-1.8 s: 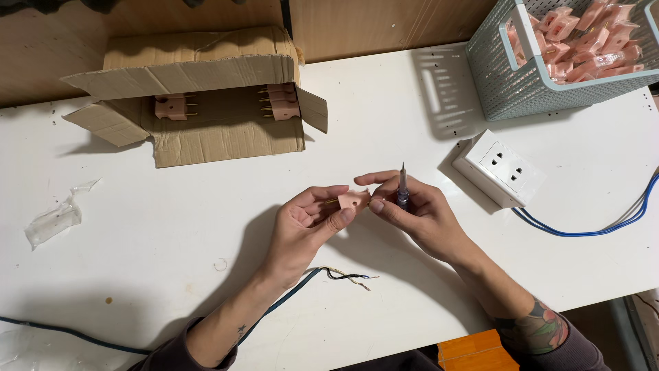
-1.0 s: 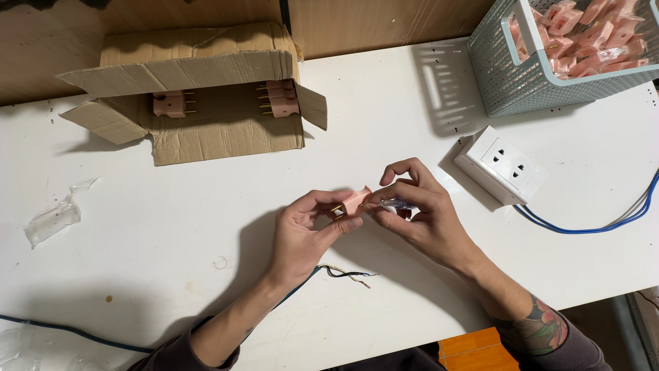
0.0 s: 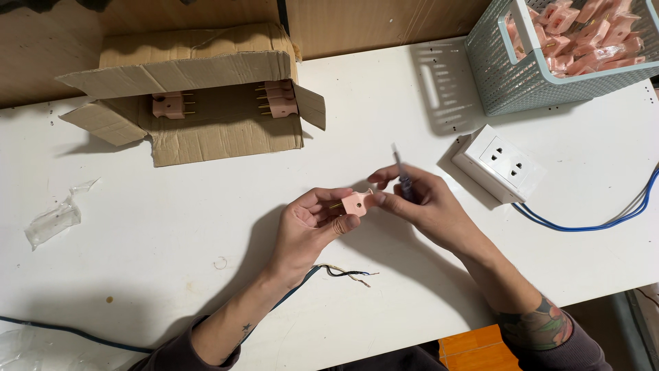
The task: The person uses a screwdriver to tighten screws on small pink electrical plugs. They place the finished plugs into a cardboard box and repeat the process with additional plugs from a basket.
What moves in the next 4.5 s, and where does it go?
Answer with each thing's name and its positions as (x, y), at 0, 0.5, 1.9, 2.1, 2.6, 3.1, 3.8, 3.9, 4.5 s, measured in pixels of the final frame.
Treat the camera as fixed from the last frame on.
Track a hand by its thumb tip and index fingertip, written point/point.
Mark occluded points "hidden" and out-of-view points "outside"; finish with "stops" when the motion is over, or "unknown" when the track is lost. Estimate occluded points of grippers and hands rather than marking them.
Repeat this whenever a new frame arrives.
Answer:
small pink electrical plug: (356, 204) (355, 206) (332, 182) (314, 168) (312, 166) (316, 168) (318, 174) (319, 174) (328, 203)
clear-handled tester screwdriver: (405, 180) (388, 186) (380, 192) (361, 194) (363, 199) (365, 200) (364, 201) (358, 201) (354, 208)
left hand: (362, 219)/(352, 194) (363, 224)/(349, 197) (336, 198)/(325, 180) (312, 179)/(308, 171) (301, 170)/(306, 172) (302, 171)/(310, 178) (322, 190)/(309, 174) (324, 191)/(310, 174) (332, 215)/(324, 204)
right hand: (369, 200)/(372, 183) (364, 203)/(366, 214) (379, 193)/(348, 189) (368, 204)/(350, 180) (362, 208)/(356, 190) (364, 207)/(357, 190) (364, 204)/(356, 191) (364, 202)/(351, 211) (366, 208)/(348, 219)

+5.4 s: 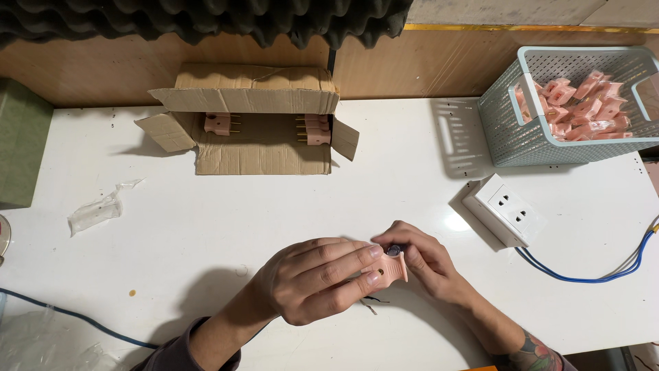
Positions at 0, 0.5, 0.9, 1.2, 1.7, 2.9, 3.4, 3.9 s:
small pink electrical plug: (385, 269) (392, 281) (390, 280) (392, 283) (390, 280) (385, 280) (382, 277) (387, 280)
left hand: (376, 279)/(374, 274) (373, 293)/(378, 290) (373, 292)/(376, 289) (378, 294)/(380, 291) (373, 293)/(378, 288) (367, 294)/(372, 289) stops
right hand: (410, 250)/(374, 242) (403, 254)/(386, 256) (410, 253)/(379, 250) (404, 252)/(384, 258) (405, 254)/(377, 259) (407, 257)/(378, 250) (415, 259)/(378, 244) (407, 258)/(397, 252)

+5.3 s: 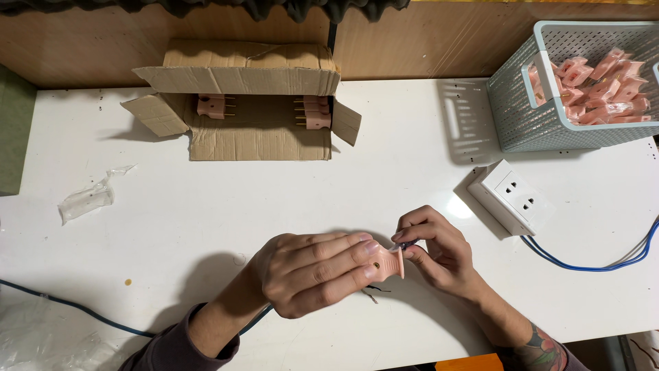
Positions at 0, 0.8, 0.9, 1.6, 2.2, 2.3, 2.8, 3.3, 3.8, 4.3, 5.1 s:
small pink electrical plug: (384, 263) (357, 197) (362, 201) (354, 191) (352, 190) (353, 190) (347, 183) stops
clear-handled tester screwdriver: (398, 247) (380, 220) (390, 227) (379, 218) (377, 218) (379, 218) (382, 210) (388, 209) (383, 210) (384, 213) (378, 213)
left hand: (360, 278)/(371, 267) (356, 206)/(352, 196) (360, 210)/(355, 197) (353, 203)/(348, 190) (349, 202)/(346, 190) (351, 203)/(348, 190) (348, 197)/(342, 187) stops
right hand: (407, 247)/(400, 242) (389, 228)/(378, 233) (381, 233)/(394, 233) (391, 225)/(375, 240) (387, 224)/(361, 228) (386, 224)/(369, 225) (394, 219)/(373, 205) (399, 214)/(386, 206) (388, 219)/(382, 212) (372, 233)/(383, 207) (385, 218)/(377, 224)

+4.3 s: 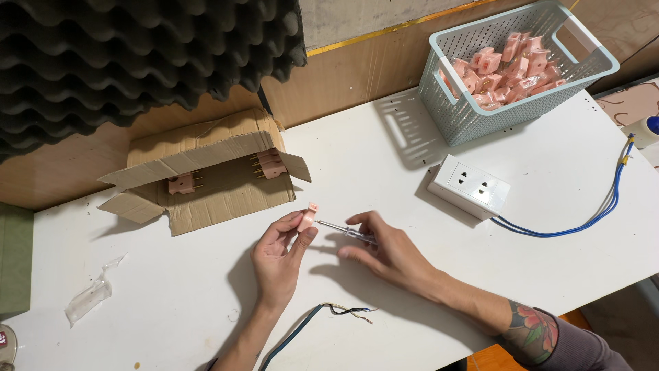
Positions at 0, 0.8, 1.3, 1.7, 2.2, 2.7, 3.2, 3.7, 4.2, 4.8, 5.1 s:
small pink electrical plug: (308, 217) (309, 218) (308, 217) (306, 217) (304, 216) (307, 217) (300, 217) (289, 221) (191, 216) (183, 202) (181, 205)
clear-handled tester screwdriver: (351, 232) (346, 233) (351, 231) (350, 228) (349, 232) (345, 232) (346, 229) (361, 203) (353, 207) stops
left hand: (311, 232)/(304, 222) (312, 231)/(305, 222) (311, 231)/(303, 221) (310, 231)/(302, 221) (309, 231)/(301, 223) (310, 232)/(304, 222) (307, 228)/(294, 211) (297, 228)/(272, 198) (209, 208)/(181, 202) (197, 206)/(169, 199) (197, 203)/(173, 209)
right hand: (343, 254)/(351, 226) (351, 236)/(350, 243) (344, 253)/(356, 224) (346, 247)/(351, 221) (346, 245)/(345, 226) (348, 233)/(352, 245) (346, 232)/(347, 241) (367, 210)/(365, 201) (363, 213)/(360, 204) stops

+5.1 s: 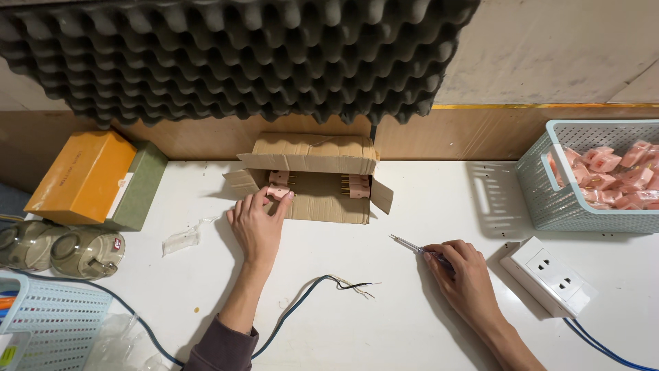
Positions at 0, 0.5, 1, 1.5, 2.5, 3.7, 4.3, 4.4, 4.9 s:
left hand: (289, 195)/(269, 193) (283, 198)/(269, 189) (280, 194)/(266, 189) (283, 197)/(269, 189) (311, 201)/(299, 186) (295, 183)/(284, 188) (287, 185)/(282, 187) (303, 173)/(284, 175) (378, 261)/(378, 236)

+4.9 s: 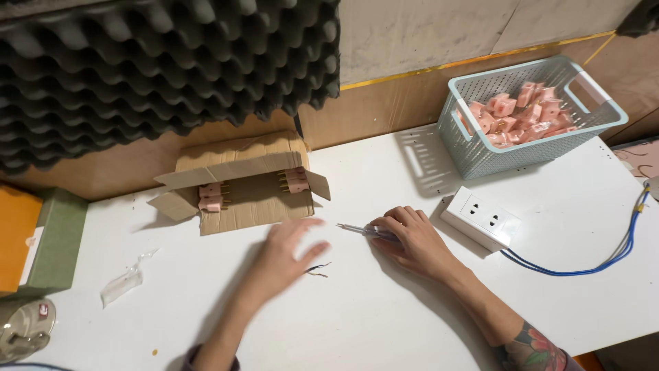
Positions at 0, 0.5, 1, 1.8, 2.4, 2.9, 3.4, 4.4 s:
clear-handled tester screwdriver: (369, 231) (366, 219) (358, 223) (370, 224) stops
left hand: (323, 248)/(319, 224) (358, 267)/(357, 244) (353, 245)/(357, 232) (339, 148)/(353, 140) (185, 240)/(240, 269) (198, 246)/(239, 277) (236, 244)/(252, 284) (240, 247)/(243, 277)
right hand: (377, 242)/(376, 226) (373, 230)/(376, 218) (342, 298)/(345, 246) outside (425, 183)/(391, 195) (434, 184)/(423, 223) (415, 202)/(409, 240) (422, 202)/(425, 237)

